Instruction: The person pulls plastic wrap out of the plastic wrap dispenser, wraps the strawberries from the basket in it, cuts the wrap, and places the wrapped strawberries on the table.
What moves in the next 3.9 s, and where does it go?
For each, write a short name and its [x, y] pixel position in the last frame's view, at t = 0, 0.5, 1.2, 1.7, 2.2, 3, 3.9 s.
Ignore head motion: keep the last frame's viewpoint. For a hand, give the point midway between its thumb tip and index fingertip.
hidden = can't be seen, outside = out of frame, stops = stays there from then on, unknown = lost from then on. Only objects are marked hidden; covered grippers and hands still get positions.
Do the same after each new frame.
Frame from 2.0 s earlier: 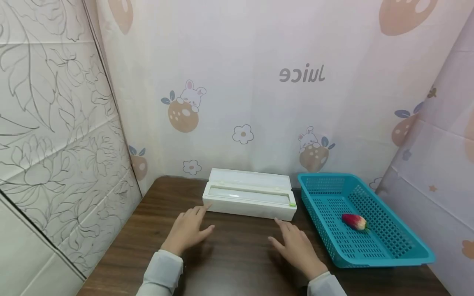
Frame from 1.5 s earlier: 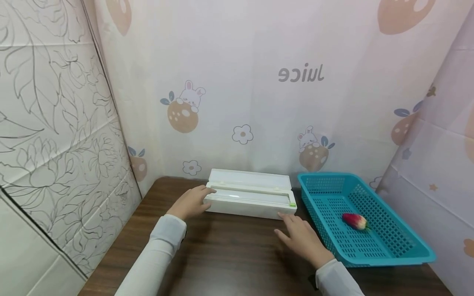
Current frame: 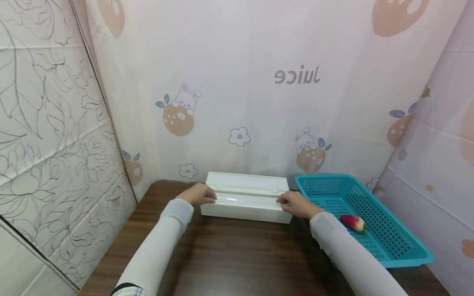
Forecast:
left hand: [222, 203] [222, 202] [222, 198] [223, 195] [223, 196] [222, 195] [220, 187]
right hand: [286, 205] [286, 207] [288, 204] [288, 201] [286, 204] [289, 199] [293, 191]

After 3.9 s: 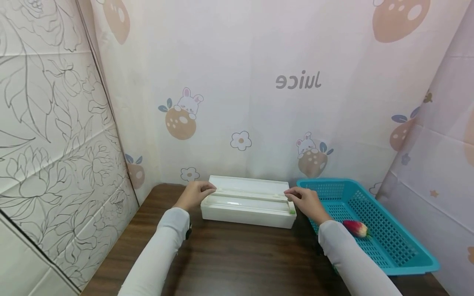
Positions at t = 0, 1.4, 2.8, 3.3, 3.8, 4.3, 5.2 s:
clear plastic wrap sheet: [250, 198] [248, 193] [250, 186] [251, 184] [252, 180] [252, 179] [252, 175]
left hand: [222, 191] [220, 179] [220, 166] [220, 162] [220, 157] [219, 153] [219, 146]
right hand: [294, 195] [298, 184] [303, 172] [304, 167] [306, 162] [307, 159] [310, 153]

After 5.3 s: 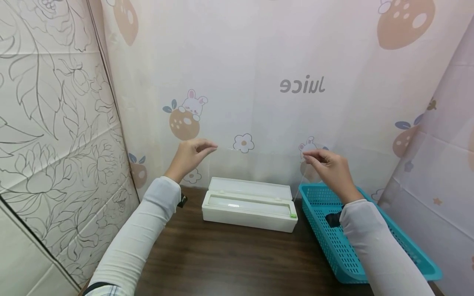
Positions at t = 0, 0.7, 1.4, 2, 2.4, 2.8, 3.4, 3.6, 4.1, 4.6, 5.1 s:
clear plastic wrap sheet: [255, 178] [255, 176] [255, 174] [256, 174] [256, 175] [256, 176] [256, 183] [256, 185] [257, 192] [257, 201] [256, 216]
left hand: [222, 148] [221, 143] [220, 140] [220, 140] [219, 142] [218, 146] [215, 160] [214, 165] [211, 179] [211, 192] [214, 209]
right hand: [313, 156] [315, 151] [317, 148] [318, 147] [318, 148] [320, 152] [325, 165] [325, 168] [328, 180] [330, 196] [320, 215]

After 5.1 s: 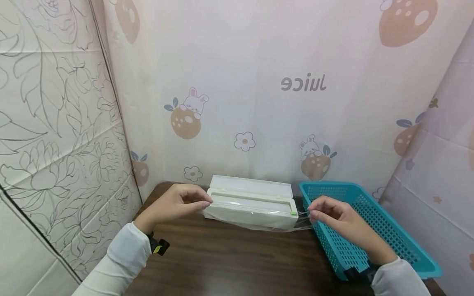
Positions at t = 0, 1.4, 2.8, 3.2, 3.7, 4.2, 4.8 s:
clear plastic wrap sheet: [256, 214] [248, 244] [247, 256] stops
left hand: [215, 206] [213, 273] [216, 276] [221, 256] [224, 247] [230, 248] [229, 251]
right hand: [320, 213] [305, 286] outside [298, 287] [308, 259] [332, 225] [346, 217]

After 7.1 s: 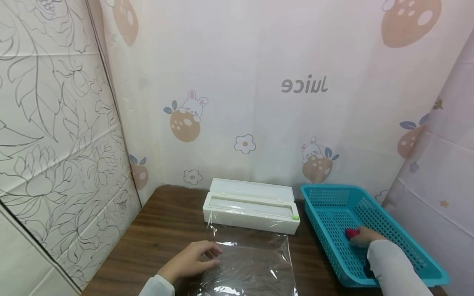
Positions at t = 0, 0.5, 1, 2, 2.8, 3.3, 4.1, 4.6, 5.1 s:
red and white strawberry: hidden hidden hidden [325, 214] [305, 223] [289, 233] [262, 256] [250, 272] [246, 279]

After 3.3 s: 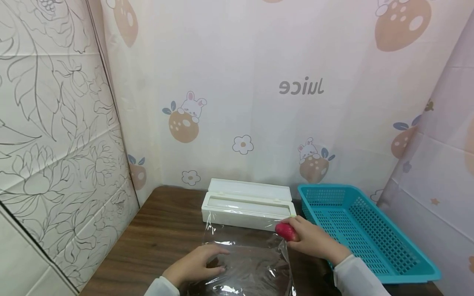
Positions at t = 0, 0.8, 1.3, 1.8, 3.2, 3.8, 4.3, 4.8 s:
red and white strawberry: [287, 232] [260, 254] [249, 271] [245, 277] [243, 282] stops
left hand: [234, 263] [231, 262] [228, 262] [227, 264] [228, 271] [222, 291] outside outside
right hand: [291, 236] [265, 260] [254, 278] [250, 285] [252, 284] outside outside outside

